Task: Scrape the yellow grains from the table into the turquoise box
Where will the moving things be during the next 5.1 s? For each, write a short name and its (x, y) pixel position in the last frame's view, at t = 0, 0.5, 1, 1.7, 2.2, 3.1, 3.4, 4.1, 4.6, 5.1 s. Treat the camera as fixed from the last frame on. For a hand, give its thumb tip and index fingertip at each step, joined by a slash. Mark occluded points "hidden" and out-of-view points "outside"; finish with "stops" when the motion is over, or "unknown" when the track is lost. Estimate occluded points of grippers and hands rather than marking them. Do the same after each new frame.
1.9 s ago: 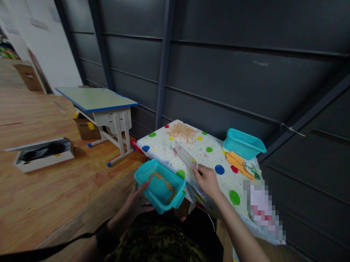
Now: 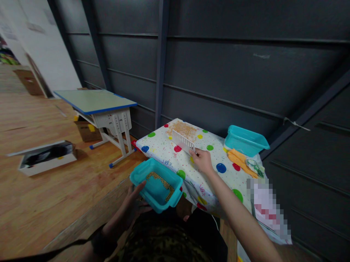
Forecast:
turquoise plastic box: hidden hidden (158, 185) (165, 190) (163, 189) (158, 184) (158, 184) (162, 190) stops
white slotted plastic scraper: (183, 141) (181, 142) (186, 142) (190, 167) (185, 155) (179, 154) (179, 163) (194, 137) (191, 135) (200, 136)
right hand: (188, 150)/(195, 159) (186, 150)/(195, 159) (188, 148)/(198, 159) (196, 181)/(202, 198) (190, 164)/(193, 176) (187, 162)/(192, 172) (189, 171)/(195, 186) (199, 147)/(196, 148) (198, 147)/(195, 147) (202, 147)/(198, 149)

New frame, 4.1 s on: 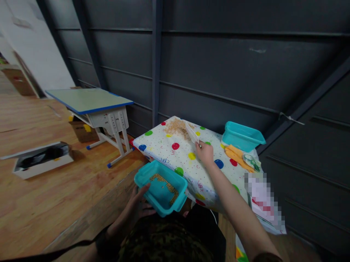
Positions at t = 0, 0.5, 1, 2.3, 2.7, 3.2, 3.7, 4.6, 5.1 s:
white slotted plastic scraper: (192, 134) (189, 133) (197, 133) (183, 137) (195, 135) (191, 136) (194, 135) (185, 137) (185, 137)
right hand: (197, 144)/(194, 145) (196, 144)/(193, 145) (200, 144)/(196, 146) (189, 149)/(187, 153) (198, 145)/(195, 147) (196, 146)/(193, 150) (196, 146)/(193, 150) (190, 150)/(187, 153) (191, 148)/(190, 154)

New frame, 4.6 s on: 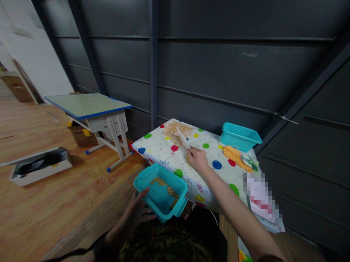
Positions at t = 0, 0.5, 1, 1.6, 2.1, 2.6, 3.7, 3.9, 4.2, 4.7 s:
right hand: (188, 151)/(186, 154) (190, 150)/(189, 156) (191, 149)/(190, 155) (189, 151)/(186, 152) (187, 151)/(183, 152) (186, 152)/(182, 153) (183, 153)/(184, 159) (192, 150)/(192, 156) (191, 156)/(190, 161) (189, 156)/(189, 163)

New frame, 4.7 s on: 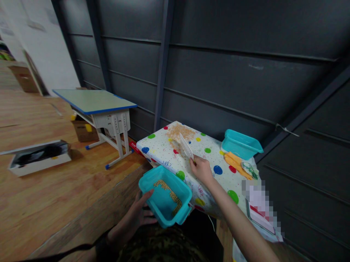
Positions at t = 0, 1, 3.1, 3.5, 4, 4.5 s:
white slotted plastic scraper: (185, 146) (185, 141) (193, 142) (189, 144) (196, 140) (185, 143)
right hand: (190, 159)/(190, 166) (185, 151)/(184, 155) (193, 148)/(196, 150) (191, 149)/(195, 153) (197, 144)/(199, 148) (192, 150)/(194, 157)

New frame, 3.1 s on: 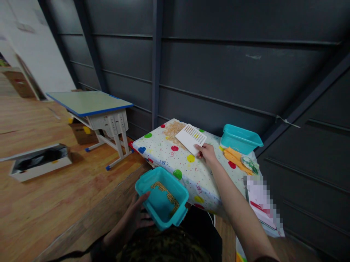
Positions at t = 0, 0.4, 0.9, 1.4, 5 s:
white slotted plastic scraper: (191, 139) (187, 141) (194, 137) (182, 140) (179, 145)
right hand: (191, 145)/(194, 147) (189, 147)/(193, 150) (195, 141)/(198, 145) (190, 148)/(192, 154) (186, 151)/(187, 158)

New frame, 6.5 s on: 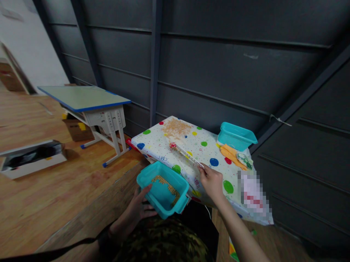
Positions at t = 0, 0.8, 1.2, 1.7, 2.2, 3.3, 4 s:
white slotted plastic scraper: (188, 156) (189, 159) (187, 166) (186, 167) (185, 166) (192, 166) (183, 150)
right hand: (199, 167)/(194, 165) (202, 170)/(196, 169) (201, 175)/(195, 172) (196, 181)/(191, 181) (195, 177)/(191, 181) (199, 179)/(200, 192) (191, 158)/(189, 167)

